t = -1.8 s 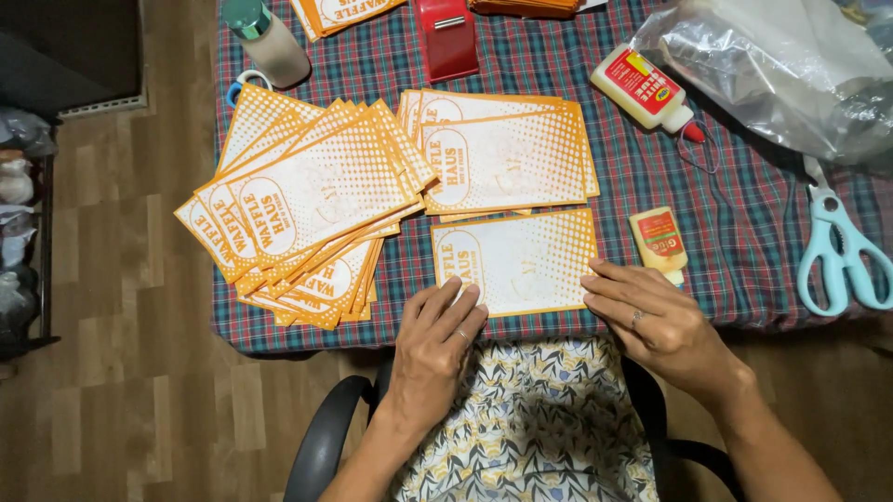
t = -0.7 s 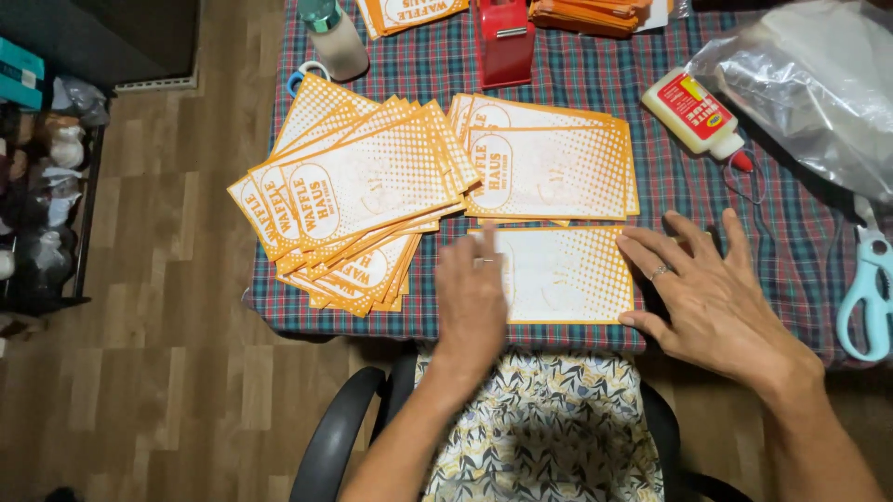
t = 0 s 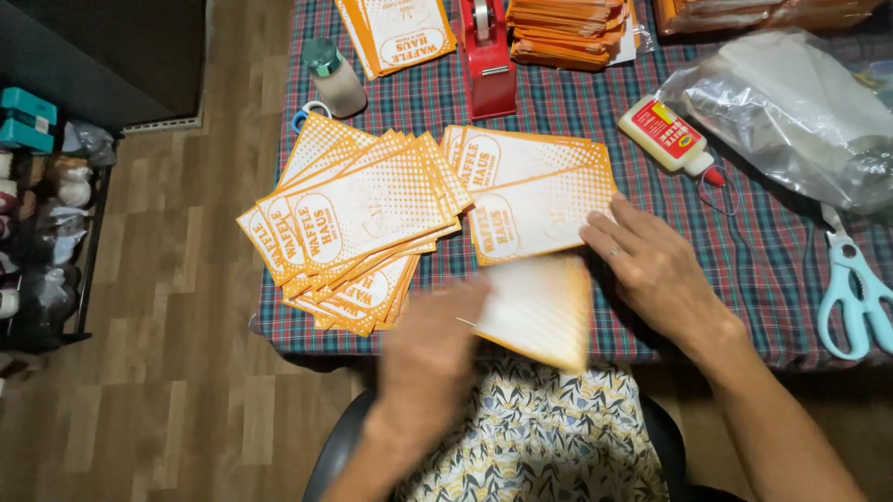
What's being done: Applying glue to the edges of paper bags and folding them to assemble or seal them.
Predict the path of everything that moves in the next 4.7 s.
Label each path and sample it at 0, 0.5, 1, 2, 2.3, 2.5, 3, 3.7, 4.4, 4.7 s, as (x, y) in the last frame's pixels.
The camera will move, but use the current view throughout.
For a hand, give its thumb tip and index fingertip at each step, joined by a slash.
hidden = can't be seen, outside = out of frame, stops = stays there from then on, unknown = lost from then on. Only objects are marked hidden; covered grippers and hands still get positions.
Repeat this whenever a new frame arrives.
small yellow glue bottle with blue nozzle: (687, 258) (687, 258) (687, 258) (683, 269) (679, 259) (671, 268) (670, 271) (595, 331) (685, 281) (671, 268)
orange and white Waffle Haus paper bag: (519, 310) (383, 208) stops
orange and white Waffle Haus paper bag: (544, 215) (540, 290) (546, 286) (535, 278) (536, 260) (538, 262) (538, 265) (540, 266) (542, 280) (543, 296)
left hand: (454, 322)/(483, 284) (526, 321)/(497, 275) (549, 334)/(534, 323) (580, 299)/(561, 279) (588, 305)/(578, 247) (596, 311)/(582, 246) (601, 317)/(582, 247) (568, 278)/(582, 256) (585, 314)/(592, 308) (541, 365)/(565, 378)
right hand: (620, 241)/(587, 229) (616, 335)/(583, 309) (678, 316)/(650, 310) (671, 284)/(681, 259) (664, 278)/(683, 253) (655, 285)/(671, 261) (657, 283)/(674, 263) (584, 340)/(590, 321) (696, 279)/(731, 248) (678, 266)/(689, 238)

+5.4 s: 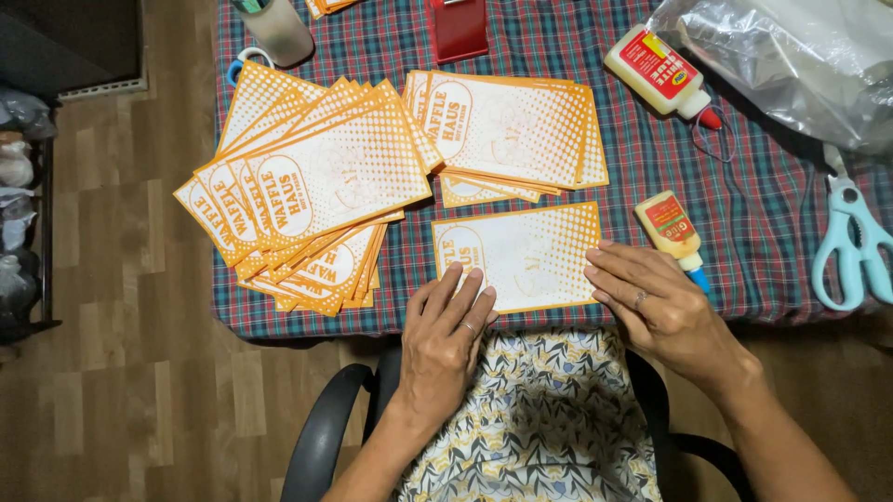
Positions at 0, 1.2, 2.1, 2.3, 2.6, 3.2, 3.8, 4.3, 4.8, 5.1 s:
orange and white Waffle Haus paper bag: (518, 259) (516, 288) (516, 251) (513, 263) (515, 261) (515, 262) (464, 265) (331, 167) stops
orange and white Waffle Haus paper bag: (501, 130) (501, 130) (501, 130) (501, 130) (501, 130) (501, 130) (518, 160) (520, 248) (519, 245) (521, 257)
left hand: (490, 312)/(494, 291) (499, 334)/(508, 321) (477, 304)/(473, 287) (545, 343)/(560, 320) (564, 333)/(562, 303) (434, 232)/(429, 207) (405, 302)/(429, 258) (532, 312)/(505, 271) (537, 294)/(518, 287) (534, 276)/(520, 274)
right hand: (599, 298)/(586, 272) (595, 332)/(585, 301) (617, 300)/(594, 289) (580, 326)/(580, 301) (622, 255)/(604, 220) (563, 286)/(567, 224) (589, 212)/(558, 184) (615, 307)/(562, 274) (651, 275)/(616, 267) (634, 263)/(603, 248)

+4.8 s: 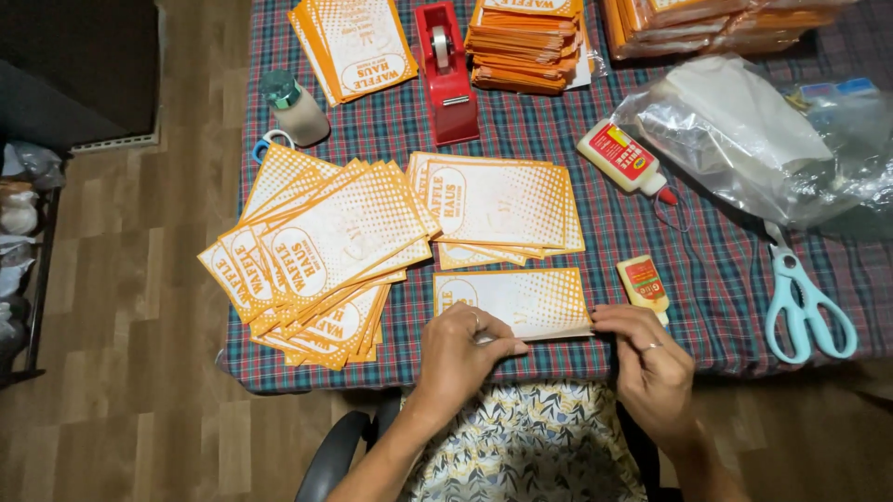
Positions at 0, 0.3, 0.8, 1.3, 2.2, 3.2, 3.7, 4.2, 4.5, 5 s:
small yellow glue bottle with blue nozzle: (645, 287) (645, 287) (645, 287) (663, 285) (628, 300) (498, 362) (644, 301) (654, 291) stops
orange and white Waffle Haus paper bag: (511, 304) (513, 315) (511, 316) (508, 291) (509, 288) (510, 274) (508, 289) (512, 318) stops
left hand: (527, 347)/(510, 341) (525, 332)/(512, 329) (561, 340)/(572, 332) (561, 320)/(549, 275) (561, 350)/(551, 281) (528, 303)/(552, 299) (562, 369)/(567, 362) (487, 381)/(495, 369) (479, 367)/(490, 348) (490, 364)/(490, 341)
right hand: (626, 332)/(596, 325) (611, 320)/(583, 307) (629, 311)/(611, 298) (652, 302)/(680, 275) (632, 300)/(645, 284) (492, 370)/(503, 345) (652, 290)/(670, 263) (595, 352)/(594, 339) (576, 373)/(564, 352) (572, 355)/(566, 335)

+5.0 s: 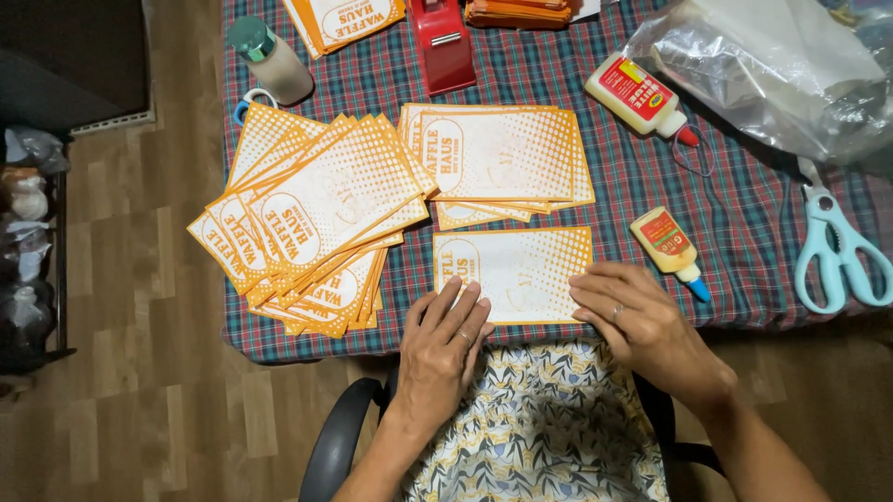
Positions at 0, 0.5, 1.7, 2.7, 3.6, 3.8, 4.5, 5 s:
small yellow glue bottle with blue nozzle: (667, 245) (667, 245) (667, 245) (667, 245) (678, 237) (650, 243) (650, 255) (630, 310)
orange and white Waffle Haus paper bag: (513, 276) (514, 275) (311, 205) (335, 205) stops
orange and white Waffle Haus paper bag: (497, 155) (497, 155) (518, 244) (520, 266) (518, 259) (520, 253) (519, 262) (521, 262)
left hand: (491, 327)/(490, 303) (559, 274)/(555, 231) (297, 248)/(320, 195) (532, 309)/(516, 308) (567, 290)/(556, 226) (565, 293)/(555, 232) (561, 311)/(540, 263) (563, 279)/(535, 294)
right hand: (577, 314)/(570, 294) (578, 316)/(567, 238) (599, 274)/(557, 262) (645, 296)/(618, 291) (669, 252)/(686, 222) (645, 251)/(659, 225) (643, 264)/(653, 242) (625, 314)/(629, 295)

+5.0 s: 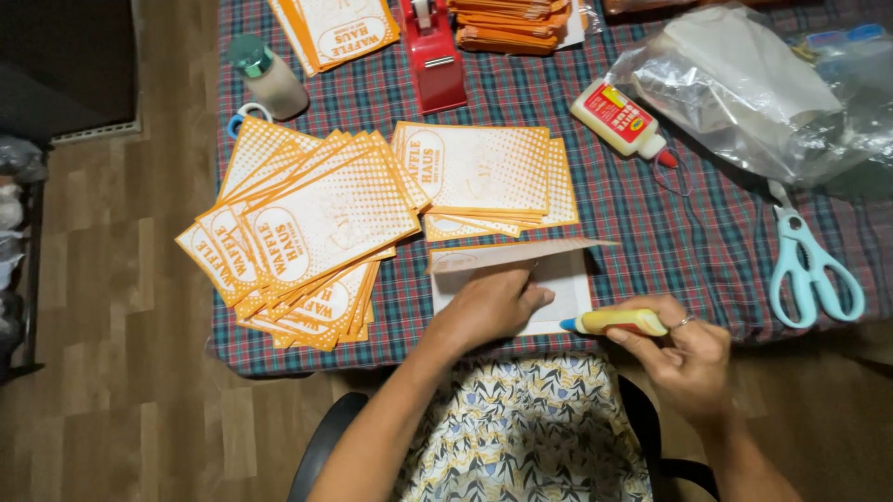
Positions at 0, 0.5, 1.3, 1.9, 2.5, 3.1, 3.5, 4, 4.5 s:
small yellow glue bottle with blue nozzle: (618, 322) (477, 343) (635, 262) stops
orange and white Waffle Haus paper bag: (512, 276) (508, 261) (512, 288) (511, 288) (509, 288) (530, 298) (514, 295) (392, 278) (309, 225)
orange and white Waffle Haus paper bag: (472, 169) (472, 169) (472, 169) (472, 169) (472, 169) (471, 171) (471, 169) (513, 174) (521, 253)
left hand: (552, 293)/(525, 307) (542, 276)/(531, 288) (505, 353)/(501, 340) (485, 341)/(485, 319) (510, 278)/(498, 242) (564, 376)/(526, 287) (574, 385)/(554, 287) (363, 326)/(378, 268) (343, 254)/(322, 205)
right hand: (612, 327)/(616, 309) (476, 350)/(479, 323) (617, 305)/(611, 295) (580, 318)/(567, 287) (578, 325)/(567, 244) (507, 232)/(493, 183) (477, 244)/(466, 146) (546, 213)/(523, 174) (550, 267)/(535, 255)

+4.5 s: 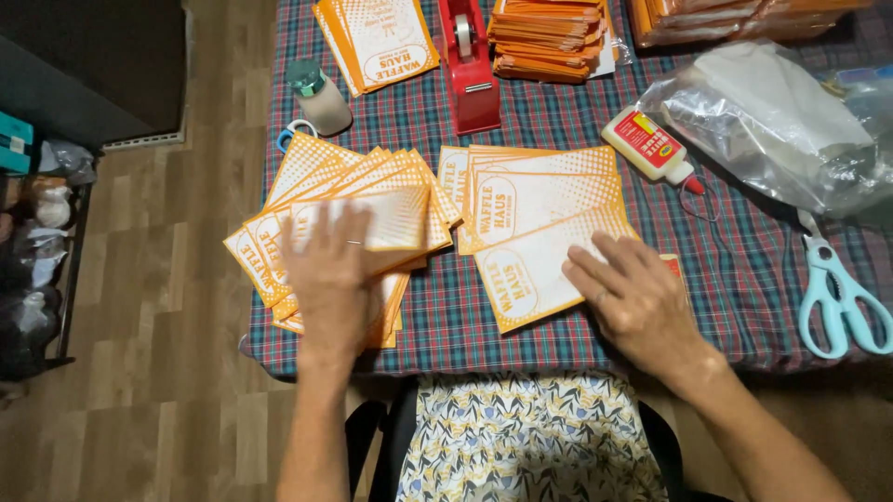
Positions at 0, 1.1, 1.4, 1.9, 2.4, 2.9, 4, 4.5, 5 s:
small yellow glue bottle with blue nozzle: (673, 276) (673, 276) (673, 276) (670, 282) (685, 285) (673, 268) (549, 361) (683, 305) (678, 284)
orange and white Waffle Haus paper bag: (554, 268) (552, 307) (547, 312) (545, 308) (544, 284) (547, 291) (545, 274) (542, 306) (546, 312)
left hand: (383, 260)/(369, 213) (556, 344)/(540, 359) (561, 322)/(539, 314) (591, 320)/(573, 335) (593, 324)/(585, 269) (600, 340)/(588, 270) (578, 298)/(589, 286) (589, 335)/(594, 329) (516, 370)/(521, 349)
right hand: (581, 283)/(566, 271) (682, 339)/(660, 332) (650, 354)/(602, 325) (668, 300)/(693, 254) (671, 298)/(681, 279) (660, 273)/(678, 260) (541, 370)/(552, 344) (699, 295)/(724, 275) (629, 354)/(624, 345)

